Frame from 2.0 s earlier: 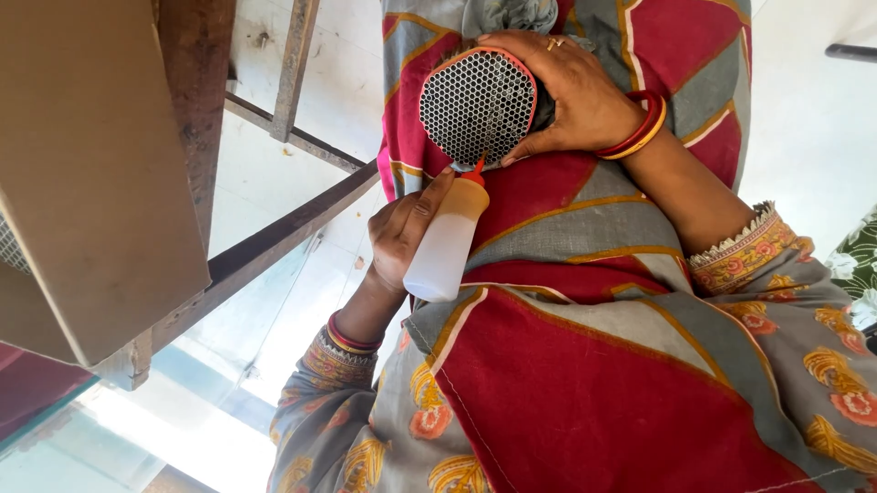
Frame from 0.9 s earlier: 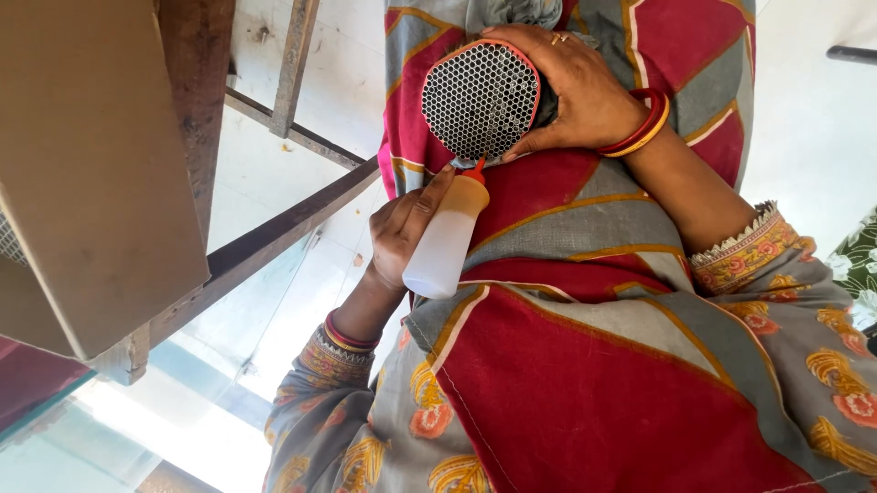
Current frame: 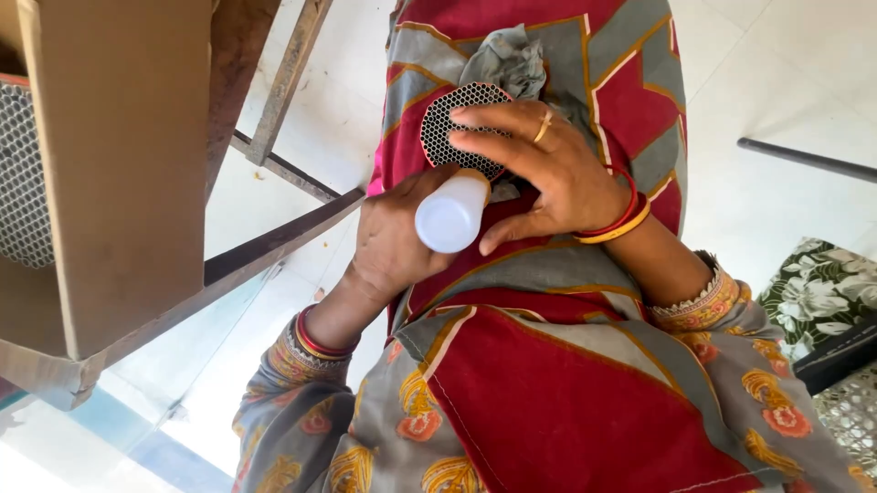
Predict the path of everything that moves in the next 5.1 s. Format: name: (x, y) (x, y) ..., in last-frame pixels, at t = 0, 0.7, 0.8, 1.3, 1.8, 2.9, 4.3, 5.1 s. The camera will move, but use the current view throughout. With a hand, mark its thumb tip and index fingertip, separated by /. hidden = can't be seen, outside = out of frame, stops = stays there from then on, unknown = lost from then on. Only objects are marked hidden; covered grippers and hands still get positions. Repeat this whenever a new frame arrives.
translucent squeeze bottle with red nozzle: (454, 208) (488, 185) (503, 182) (595, 177) (581, 189) (593, 103) (569, 126) (567, 134)
left hand: (461, 225)/(455, 167) (483, 195)/(432, 73) (485, 195)/(433, 76) (497, 189)/(428, 93) (491, 186)/(423, 95) (493, 189)/(433, 99) stops
right hand: (478, 248)/(463, 124) (471, 199)/(461, 157) (479, 199)/(471, 162) (557, 200)/(582, 146) (554, 202)/(580, 153) (564, 117)/(604, 60) (532, 144)/(579, 84) (526, 151)/(571, 100)

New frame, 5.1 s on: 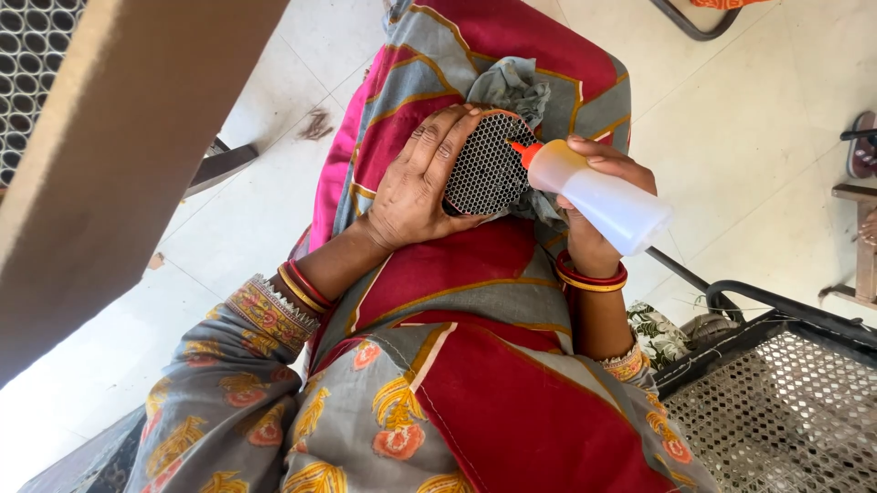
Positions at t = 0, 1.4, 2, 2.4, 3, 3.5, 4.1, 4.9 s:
translucent squeeze bottle with red nozzle: (592, 190) (584, 203) (586, 214) (583, 212) (584, 224) (578, 226) (573, 230) (575, 239)
right hand: (553, 193)/(601, 163) (548, 202)/(593, 178) (544, 215)/(592, 185) (544, 217)/(588, 188) (544, 229)/(589, 194) (539, 235)/(584, 201) (539, 236)/(579, 204) (539, 239)/(576, 212)

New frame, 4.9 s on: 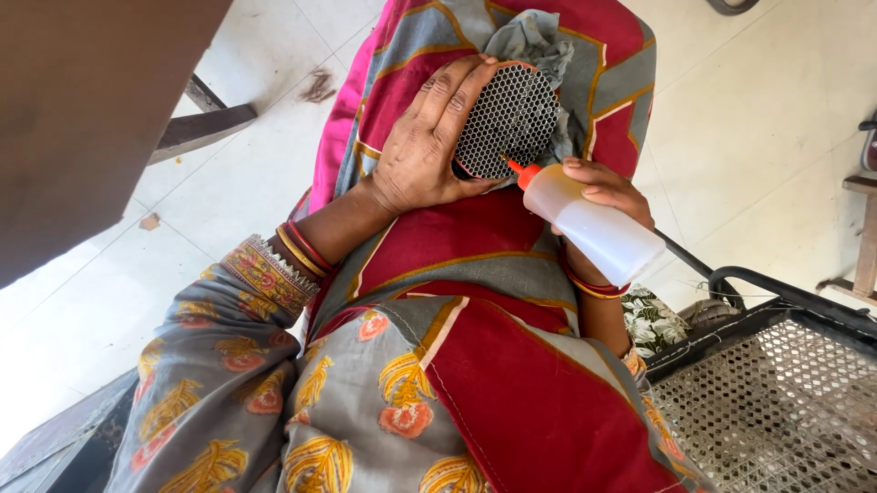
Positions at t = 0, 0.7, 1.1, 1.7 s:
translucent squeeze bottle with red nozzle: (586, 216) (577, 220) (577, 225) (571, 230)
right hand: (548, 215)/(589, 188) (536, 222)/(577, 193) (536, 235)/(575, 202) (535, 237)/(569, 209)

